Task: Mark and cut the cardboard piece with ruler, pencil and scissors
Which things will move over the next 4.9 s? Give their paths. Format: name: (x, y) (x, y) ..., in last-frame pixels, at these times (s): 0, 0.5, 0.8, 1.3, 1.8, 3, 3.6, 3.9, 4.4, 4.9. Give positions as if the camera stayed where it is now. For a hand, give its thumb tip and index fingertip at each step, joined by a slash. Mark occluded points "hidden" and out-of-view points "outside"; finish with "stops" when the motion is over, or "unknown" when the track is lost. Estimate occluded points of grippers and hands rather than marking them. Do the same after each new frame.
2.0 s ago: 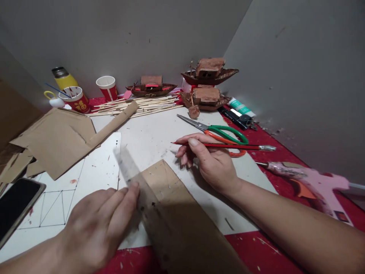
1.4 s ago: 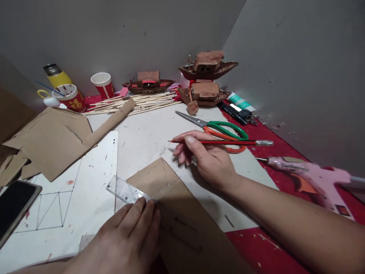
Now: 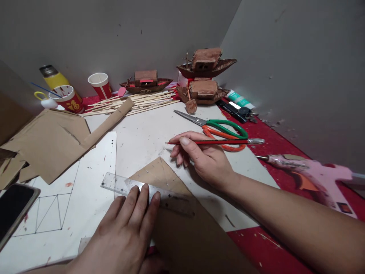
clear plastic ruler: (148, 193) (147, 194) (148, 192) (148, 192) (145, 190) (138, 193) (139, 193) (139, 194) (138, 195) (142, 193)
left hand: (158, 250)/(158, 198) (155, 252)/(157, 196) (156, 250)/(156, 195) (158, 245)/(154, 194) (143, 205)/(148, 180) (140, 204)/(143, 159) (144, 201)/(142, 159) (146, 199)/(142, 159) (136, 195)/(147, 164) (140, 193)/(144, 163)

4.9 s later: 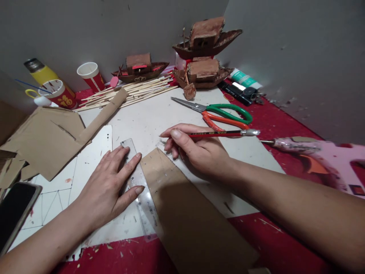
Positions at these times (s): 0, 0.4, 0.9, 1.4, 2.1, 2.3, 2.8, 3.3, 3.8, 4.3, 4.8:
red pencil: (209, 134) (219, 139) (207, 149) (196, 163) (178, 165) (178, 165) (178, 166) (181, 168) (193, 162) (197, 154) (196, 152)
left hand: (138, 186)/(140, 156) (140, 186)/(138, 154) (142, 188)/(139, 154) (140, 188)/(139, 154) (142, 188)/(140, 153) (142, 188)/(139, 154) (143, 188)/(141, 153) (143, 189)/(141, 154) (140, 191)/(141, 154) (138, 192)/(138, 157) (136, 193)/(137, 157)
right hand: (170, 130)/(161, 140) (174, 131)/(159, 143) (162, 146)/(152, 151) (164, 161)/(150, 161) (154, 166)/(144, 168) (154, 166)/(146, 170) (155, 166)/(146, 171) (156, 166)/(149, 173) (160, 159)/(148, 157) (163, 152)/(152, 150) (163, 150)/(153, 148)

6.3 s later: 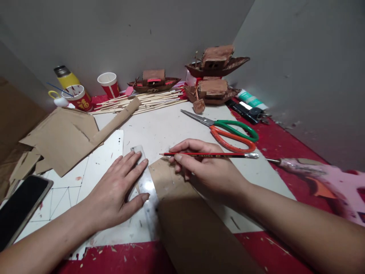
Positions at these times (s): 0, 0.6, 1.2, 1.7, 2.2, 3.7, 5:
red pencil: (208, 155) (208, 154) (209, 153) (208, 154) (207, 154) (208, 156) (202, 158)
left hand: (145, 194)/(147, 162) (151, 203)/(150, 160) (146, 202)/(151, 160) (149, 201)/(151, 158) (151, 200)/(153, 157) (151, 195)/(151, 154) (151, 193)/(150, 154)
right hand: (172, 156)/(170, 155) (173, 155)/(170, 152) (176, 154)/(172, 152) (176, 155)/(171, 153) (176, 157)/(169, 153) (176, 156)/(170, 154) (170, 166)/(169, 162)

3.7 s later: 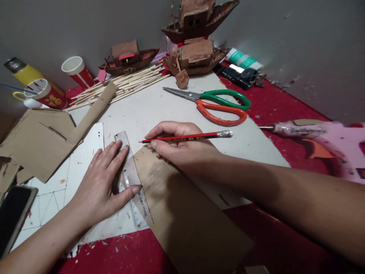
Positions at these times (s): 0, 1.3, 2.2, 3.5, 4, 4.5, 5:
red pencil: (186, 138) (180, 142) (178, 153) (172, 153) (173, 154) (170, 156) (179, 147)
right hand: (152, 145)/(146, 143) (148, 156)/(146, 152) (148, 160)/(141, 162) (146, 162)/(143, 166) (150, 171)/(151, 177) (154, 176)/(152, 185) (150, 166)/(150, 166)

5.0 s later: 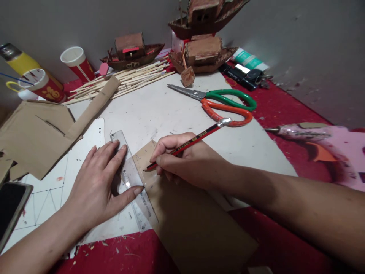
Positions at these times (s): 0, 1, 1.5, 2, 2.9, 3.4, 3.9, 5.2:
clear plastic ruler: (132, 177) (129, 195) (122, 212) (123, 199) (124, 186) (125, 185) (122, 188) (121, 184)
red pencil: (186, 145) (196, 140) (209, 133) (208, 131) (204, 135) (201, 137) (200, 140) (201, 143)
left hand: (137, 187)/(128, 148) (110, 190)/(124, 186) (103, 229)/(127, 233) unknown
right hand: (154, 164)/(155, 165) (155, 133)/(145, 140) (164, 123)/(155, 122) (165, 122)/(157, 122) (160, 128)/(154, 128) (158, 131)/(150, 131) (156, 135)/(149, 134) (155, 137)/(149, 136)

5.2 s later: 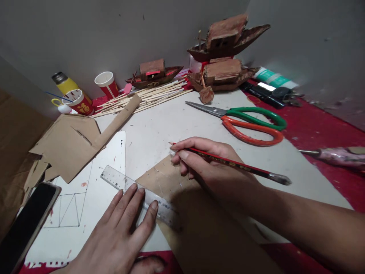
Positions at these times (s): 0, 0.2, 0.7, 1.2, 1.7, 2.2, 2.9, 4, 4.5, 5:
red pencil: (228, 162) (226, 161) (225, 163) (189, 163) (165, 171) (163, 172) (166, 169) (171, 174) (181, 147) (172, 161)
left hand: (159, 261)/(156, 205) (159, 260)/(156, 205) (160, 270)/(156, 209) (157, 258)/(157, 206) (167, 265)/(160, 205) (166, 265)/(159, 206) (164, 263)/(160, 207) (159, 257)/(158, 207) (156, 258)/(156, 212) (165, 263)/(157, 213)
right hand: (177, 152)/(170, 150) (177, 152)/(171, 149) (177, 153)/(167, 149) (155, 175)/(155, 177) (140, 180)/(142, 189) (140, 180)/(141, 189) (145, 184)/(153, 196) (160, 194)/(171, 206) (155, 173)/(160, 185) (148, 189)/(157, 190)

